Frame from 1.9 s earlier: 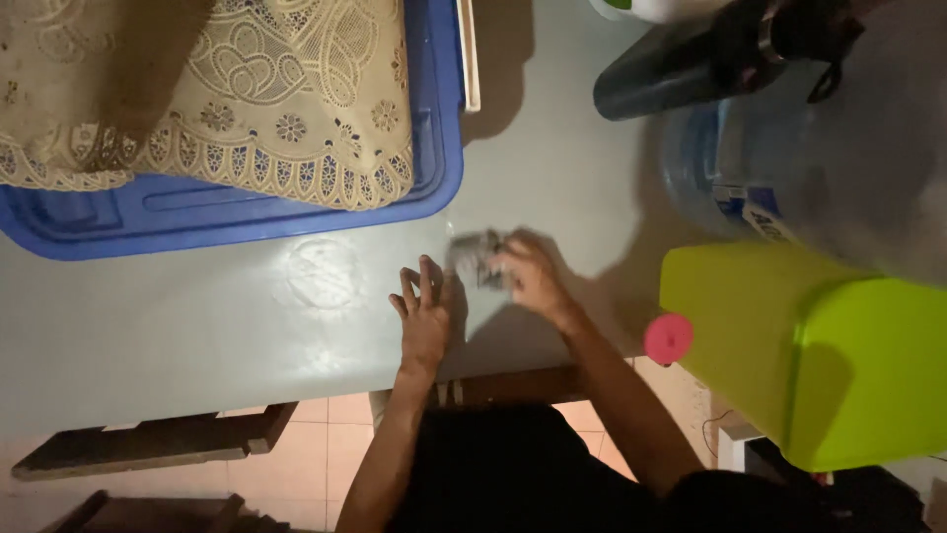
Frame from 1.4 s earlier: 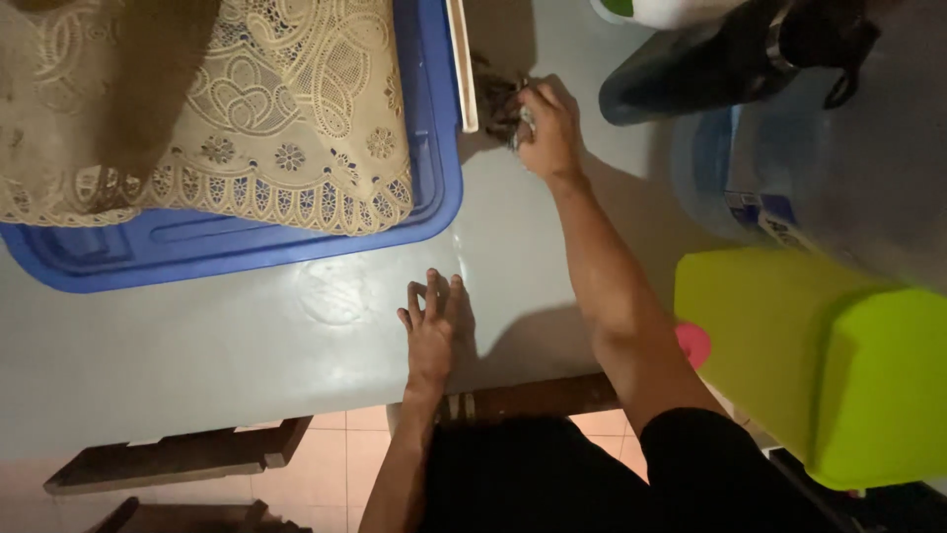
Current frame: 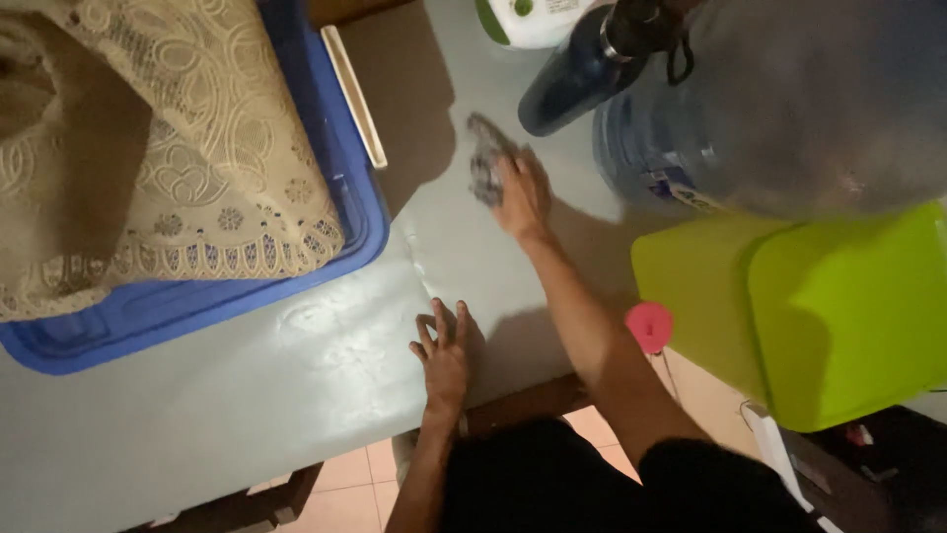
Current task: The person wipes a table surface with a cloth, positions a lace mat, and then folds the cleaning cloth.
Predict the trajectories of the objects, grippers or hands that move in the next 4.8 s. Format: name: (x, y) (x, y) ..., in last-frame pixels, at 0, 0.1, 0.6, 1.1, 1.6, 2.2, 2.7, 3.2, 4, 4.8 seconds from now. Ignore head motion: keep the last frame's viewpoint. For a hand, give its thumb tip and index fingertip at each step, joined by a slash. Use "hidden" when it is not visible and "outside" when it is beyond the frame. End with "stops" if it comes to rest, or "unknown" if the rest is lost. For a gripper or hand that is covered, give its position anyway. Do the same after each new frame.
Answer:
grey checked cleaning cloth: (490, 160) (491, 132) (543, 161) (555, 183) (573, 304) (600, 209) (529, 318) (536, 345) (527, 329) (547, 299)
left hand: (463, 344)/(461, 307) (466, 344)/(462, 305) (462, 345)/(463, 306) (463, 344)/(464, 306) (459, 347)/(467, 305) (472, 359)/(465, 307) (473, 358)/(465, 310) (481, 365)/(468, 311) (469, 358)/(459, 313) (467, 351)/(457, 307)
right hand: (497, 196)/(499, 151) (494, 170)/(493, 123) (538, 193)/(532, 160) (556, 218)/(555, 190) (562, 353)/(566, 322) (578, 244)/(590, 212) (538, 351)/(533, 324) (546, 375)/(532, 356) (532, 366)/(529, 341) (542, 323)/(549, 305)

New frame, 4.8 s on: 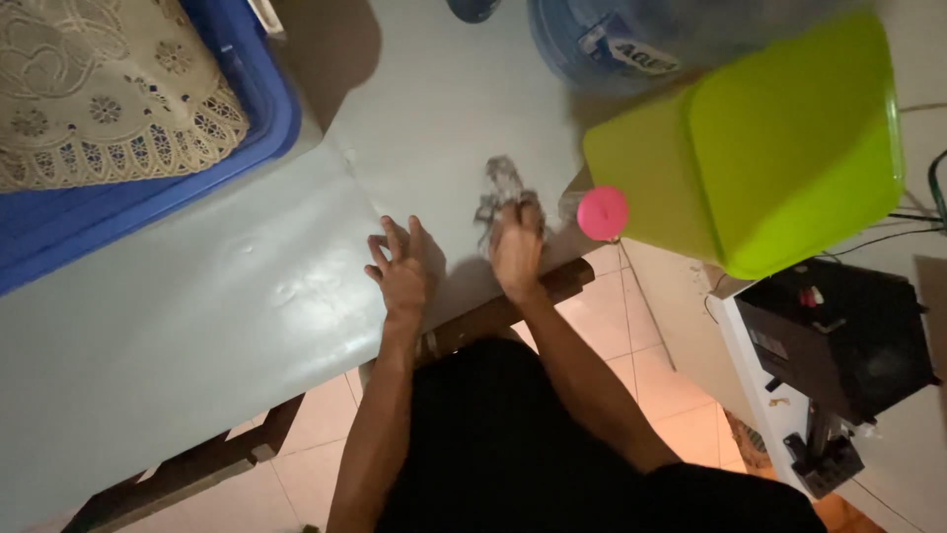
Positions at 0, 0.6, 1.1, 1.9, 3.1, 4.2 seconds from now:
grey checked cleaning cloth: (505, 197) (518, 67) (430, 44) (407, 57) (494, 277) (815, 112)
left hand: (432, 265)/(414, 219) (418, 258)/(410, 217) (417, 252)/(411, 211) (410, 248)/(409, 204) (425, 340)/(425, 312) (766, 195)/(780, 155)
right hand: (503, 224)/(508, 202) (504, 90)/(498, 56) (416, 83)/(394, 60) (402, 108)/(379, 93) (527, 287)/(513, 262) (801, 183)/(816, 127)

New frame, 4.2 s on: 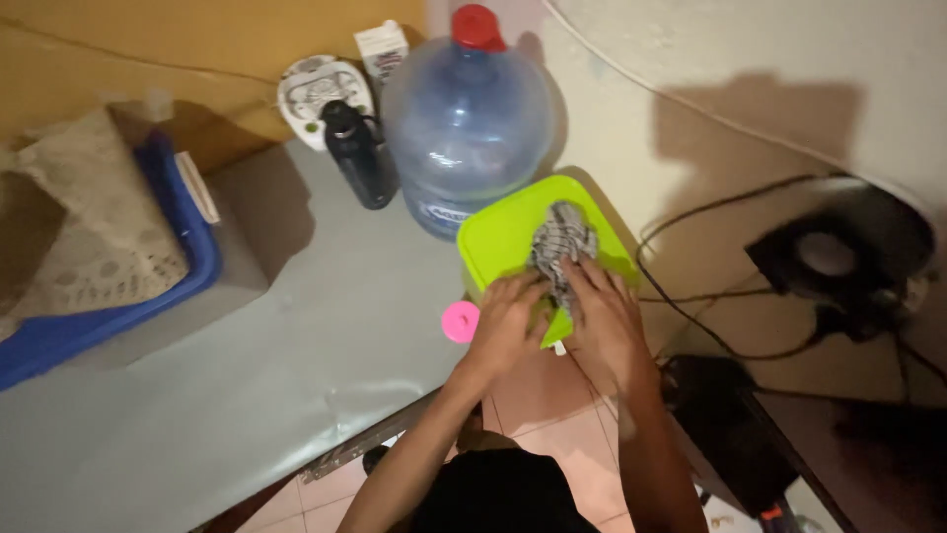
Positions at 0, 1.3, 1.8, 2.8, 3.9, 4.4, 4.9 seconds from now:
grey checked cleaning cloth: (562, 250) (630, 170) stops
beige oval lace mat: (81, 222) (81, 222) outside outside (167, 390) (237, 425) (197, 437)
left hand: (544, 314)/(547, 282) outside outside outside (77, 510)/(59, 488) (133, 531)/(145, 512) outside
right hand: (580, 301)/(567, 260) (92, 314)/(76, 303) (106, 221)/(139, 207) (43, 240)/(61, 239) (313, 380)/(319, 376) (360, 422)/(368, 413) (368, 396)/(370, 389)

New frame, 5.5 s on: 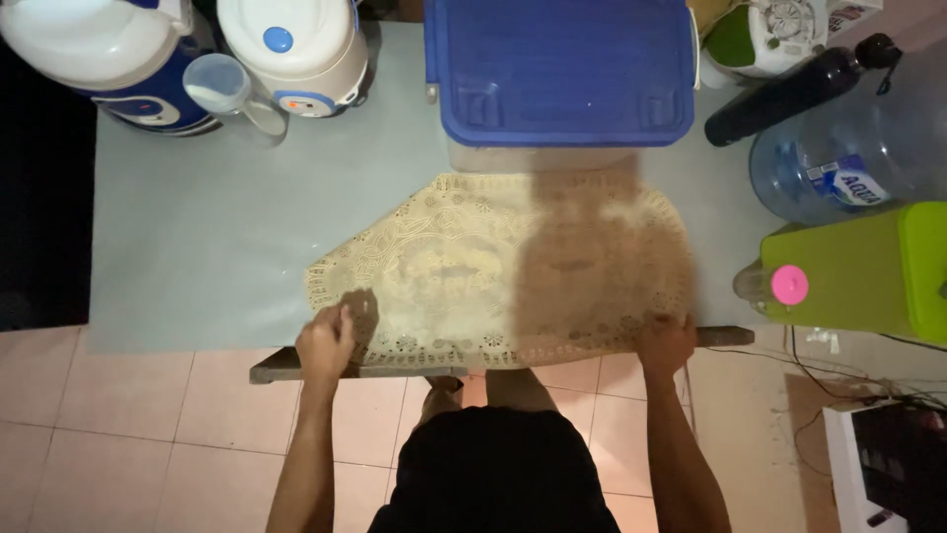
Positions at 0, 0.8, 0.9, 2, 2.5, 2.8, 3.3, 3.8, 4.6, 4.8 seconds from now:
beige oval lace mat: (506, 271) (551, 225) (551, 226) (522, 225) (525, 216) (523, 210) (522, 205) (524, 194) (515, 198) (513, 206)
storage box with blue lid: (562, 74) (562, 74) (562, 74) (562, 74) (573, 42) (565, 30) (568, 29) (570, 40) (549, 67) (573, 71)
left hand: (344, 309)/(341, 310) (477, 165)/(471, 155) (484, 169)/(475, 158) (432, 149)/(418, 140) (571, 110)/(571, 110) (557, 85)/(552, 119) (556, 74)/(551, 104) (553, 74)/(559, 98) (543, 112)/(538, 136) (528, 145)/(522, 139)
right hand: (646, 313)/(659, 317) (622, 140)/(611, 142) (612, 147)/(603, 145) (631, 171)/(634, 168) (534, 178)/(544, 157) (517, 173)/(541, 148) (523, 169)/(541, 140) (521, 154)/(541, 140) (634, 245)/(640, 245) (643, 263)/(643, 270)

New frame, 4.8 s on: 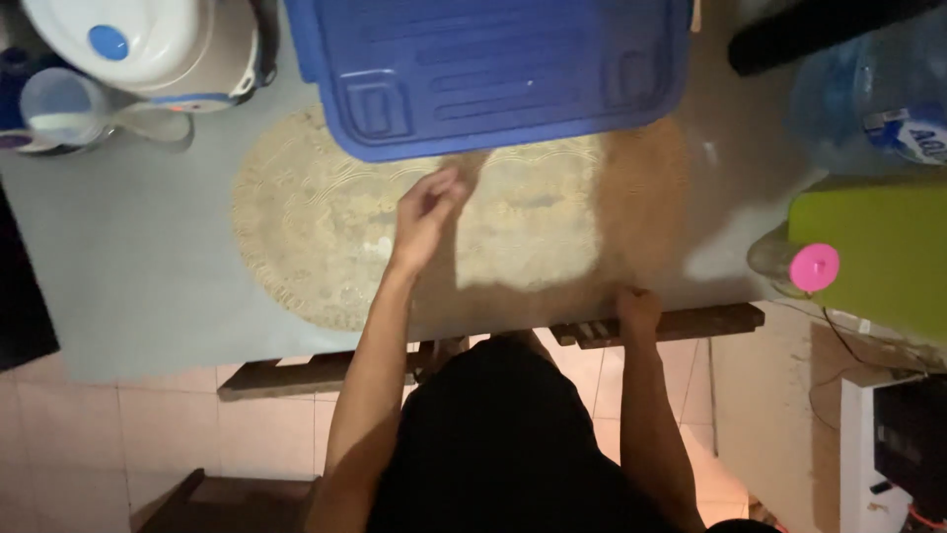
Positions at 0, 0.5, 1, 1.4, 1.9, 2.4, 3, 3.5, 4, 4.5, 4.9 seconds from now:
grey checked cleaning cloth: hidden hidden hidden hidden hidden hidden outside outside outside outside (596, 317)
beige oval lace mat: (466, 215) (481, 229) (481, 213) (479, 215) (480, 215) (468, 225) (472, 236) stops
left hand: (457, 189)/(453, 172) (341, 317)/(340, 317) (342, 319)/(337, 328) (342, 320)/(338, 328) (342, 320)/(335, 326) (328, 330)/(310, 334) (621, 303)/(621, 278) outside outside (933, 306)/outside (595, 290)/(588, 241)
right hand: (617, 286)/(617, 291) (621, 299)/(631, 296) (621, 297)/(628, 303) (631, 300)/(649, 302) (632, 304)/(646, 305) (635, 299)/(646, 299) (722, 275)/(735, 257) outside outside outside (611, 266)/(584, 252)

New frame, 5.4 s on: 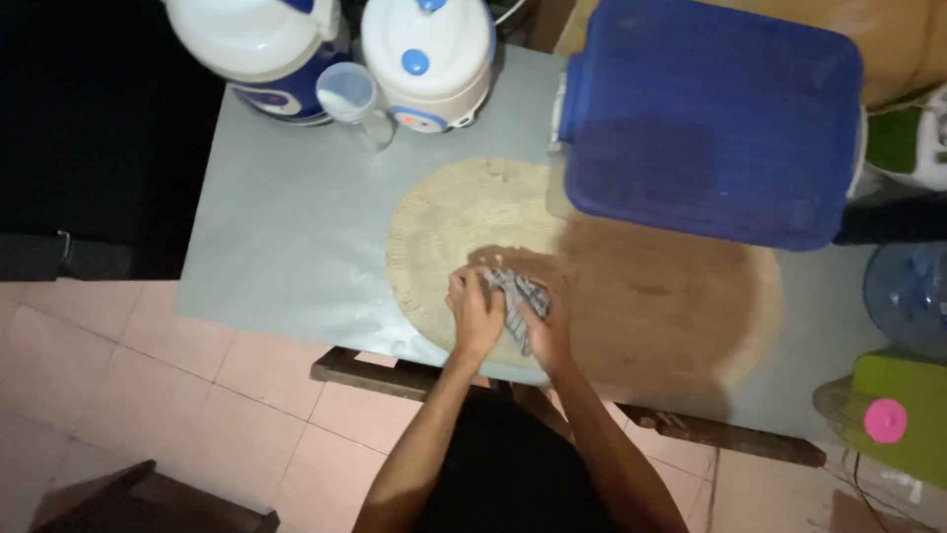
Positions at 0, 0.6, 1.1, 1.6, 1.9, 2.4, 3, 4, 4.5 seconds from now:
grey checked cleaning cloth: (518, 301) (482, 156) (512, 158) (508, 151) (514, 157) (500, 149) (502, 165) (480, 166) (490, 174)
left hand: (494, 292)/(484, 271) (470, 211)/(465, 177) (461, 205)/(461, 167) stops
right hand: (518, 300)/(522, 283) (487, 173)/(483, 153) (523, 178)/(515, 162) (509, 171)/(505, 153) (507, 183)/(509, 160) (505, 178)/(496, 151) (503, 185)/(499, 167) (483, 184)/(475, 172) (489, 197)/(488, 178)

